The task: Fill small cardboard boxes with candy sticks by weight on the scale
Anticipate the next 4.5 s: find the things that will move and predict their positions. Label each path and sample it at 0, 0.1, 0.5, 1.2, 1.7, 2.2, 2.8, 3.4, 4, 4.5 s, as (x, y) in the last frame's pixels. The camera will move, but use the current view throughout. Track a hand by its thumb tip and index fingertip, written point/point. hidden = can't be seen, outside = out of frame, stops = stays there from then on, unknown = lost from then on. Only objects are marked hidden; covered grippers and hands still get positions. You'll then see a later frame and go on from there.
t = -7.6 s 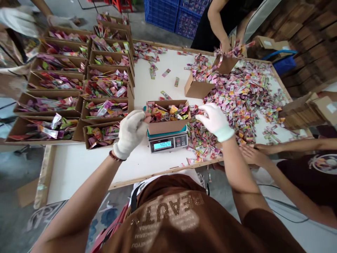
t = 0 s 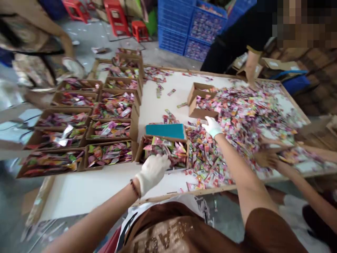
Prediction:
cardboard box of candy sticks: (163, 151) (150, 168) (112, 174) (42, 186) (41, 190) (41, 190) (41, 190) (41, 190) (39, 186) (38, 183)
cardboard box of candy sticks: (204, 108) (203, 109) (199, 115) (171, 143) (167, 145) (167, 148) stops
left hand: (161, 167)/(166, 169) (149, 184)/(154, 185) unknown

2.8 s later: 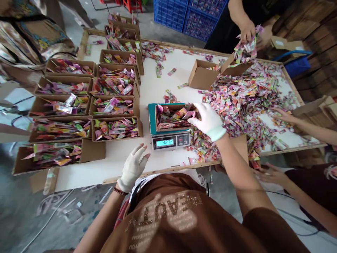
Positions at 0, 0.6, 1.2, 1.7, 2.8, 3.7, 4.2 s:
cardboard box of candy sticks: (55, 155) (55, 155) (51, 153) (47, 151) stops
cardboard box of candy sticks: (175, 117) (175, 117) (175, 117) (171, 119) (120, 165) (65, 175) hidden
cardboard box of candy sticks: (241, 151) (241, 151) (241, 151) (241, 151) (224, 127) (172, 116) (170, 116)
left hand: (149, 154)/(148, 148) (146, 162)/(144, 156) unknown
right hand: (190, 119)/(194, 105) (216, 109)/(215, 112) (212, 118)/(212, 111) (186, 123)/(188, 124) (230, 136)/(235, 139) (202, 121)/(202, 118) (173, 118)/(175, 110)

